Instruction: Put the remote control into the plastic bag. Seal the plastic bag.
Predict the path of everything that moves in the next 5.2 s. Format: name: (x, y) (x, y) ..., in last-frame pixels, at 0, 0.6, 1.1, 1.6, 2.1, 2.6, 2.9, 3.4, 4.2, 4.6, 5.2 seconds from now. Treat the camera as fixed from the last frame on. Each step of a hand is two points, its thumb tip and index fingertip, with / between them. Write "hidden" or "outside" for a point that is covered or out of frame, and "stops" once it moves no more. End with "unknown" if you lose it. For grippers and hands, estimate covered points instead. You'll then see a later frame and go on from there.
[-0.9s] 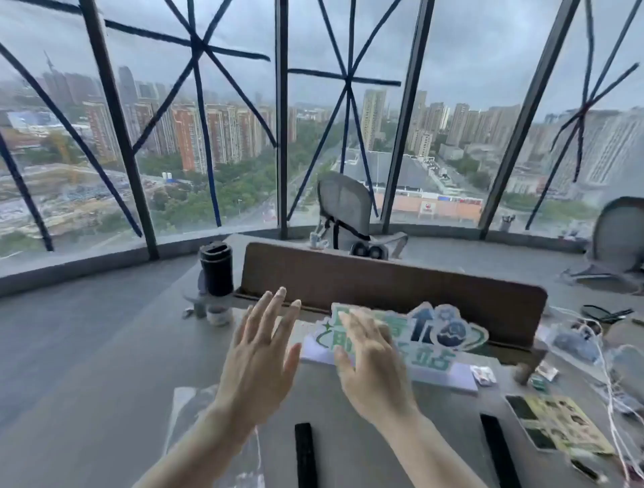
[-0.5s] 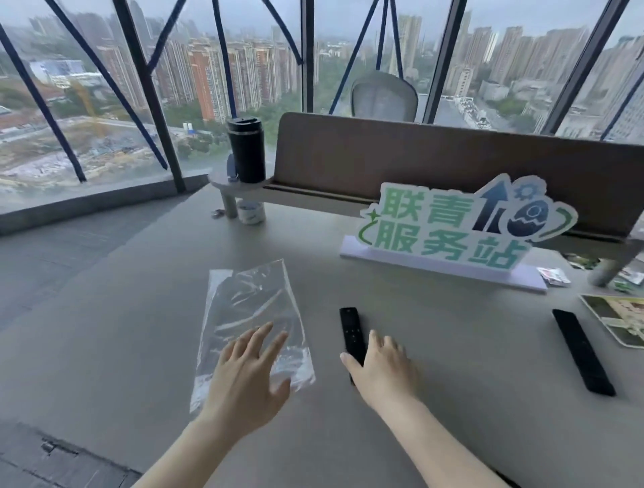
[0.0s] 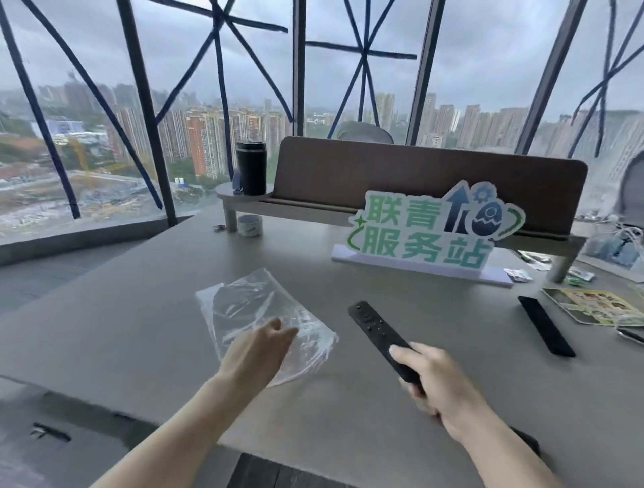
clear plastic zip bag: (266, 324) (332, 324) (329, 325) (397, 343) (379, 339) (382, 344) (389, 339) (385, 338) (408, 297) (422, 334) (456, 339)
black remote control: (385, 342) (407, 360) (407, 360) (407, 360) (407, 360) (407, 360) (407, 360) (407, 360) (391, 340) (417, 390) (454, 415)
black remote control: (521, 441) (521, 441) (536, 432) (533, 396) (429, 375) (429, 375) (429, 375) (429, 375) (418, 348) (393, 370) (440, 400)
long black remote control: (545, 325) (545, 325) (545, 325) (545, 325) (546, 327) (525, 334) (546, 364) (433, 375) (441, 341) (452, 395) (504, 417)
left hand: (279, 349)/(284, 350) (366, 329)/(364, 331) (367, 348)/(381, 349) (489, 340)/(494, 334) (413, 339)/(418, 345) (410, 355)/(403, 364) (431, 342)/(430, 340) (390, 364)/(402, 360) (383, 240)/(377, 240) (398, 261)/(396, 242) (467, 247)/(471, 254)
right hand: (392, 353)/(403, 366) (462, 369)/(451, 377) (512, 440)/(548, 465) (528, 391)/(533, 415) (568, 353)/(566, 360) (552, 348)/(550, 362) (608, 401)/(603, 414) (456, 399)/(446, 406) (508, 249)/(506, 251) (555, 257)/(550, 276) (489, 250)/(491, 243)

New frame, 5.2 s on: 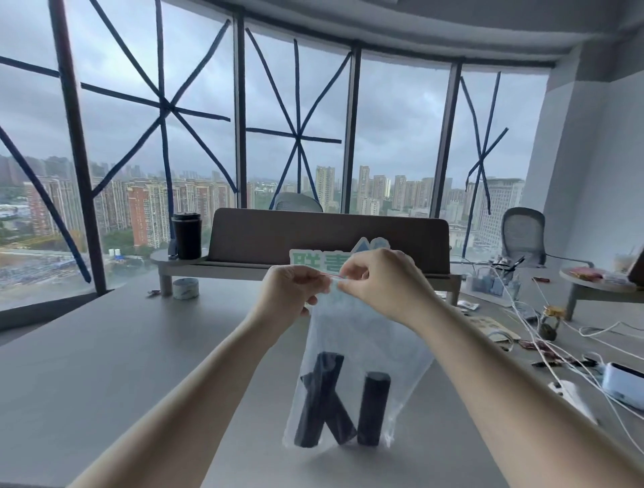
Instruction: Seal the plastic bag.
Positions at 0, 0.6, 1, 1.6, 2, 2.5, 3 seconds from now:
clear plastic zip bag: (354, 362) (352, 358) (342, 357) (311, 349) (283, 342) (213, 275) (198, 336)
black remote control: (330, 410) (329, 400) (321, 398) (285, 390) (267, 384) (208, 287) (191, 322)
black remote control: (319, 399) (316, 389) (306, 386) (270, 378) (248, 372) (195, 284) (199, 312)
long black remote control: (372, 409) (371, 407) (361, 406) (330, 397) (314, 387) (232, 288) (216, 319)
left hand: (327, 280)/(330, 285) (328, 274)/(330, 277) (307, 274)/(309, 276) (261, 271)/(264, 269) (229, 267)/(233, 263) (171, 251)/(174, 249) (146, 360)/(150, 357)
right hand: (334, 280)/(340, 276) (333, 264)/(333, 272) (357, 277)/(361, 287) (379, 283)/(382, 292) (339, 260)/(349, 272) (251, 248)/(251, 257) (244, 352)/(243, 355)

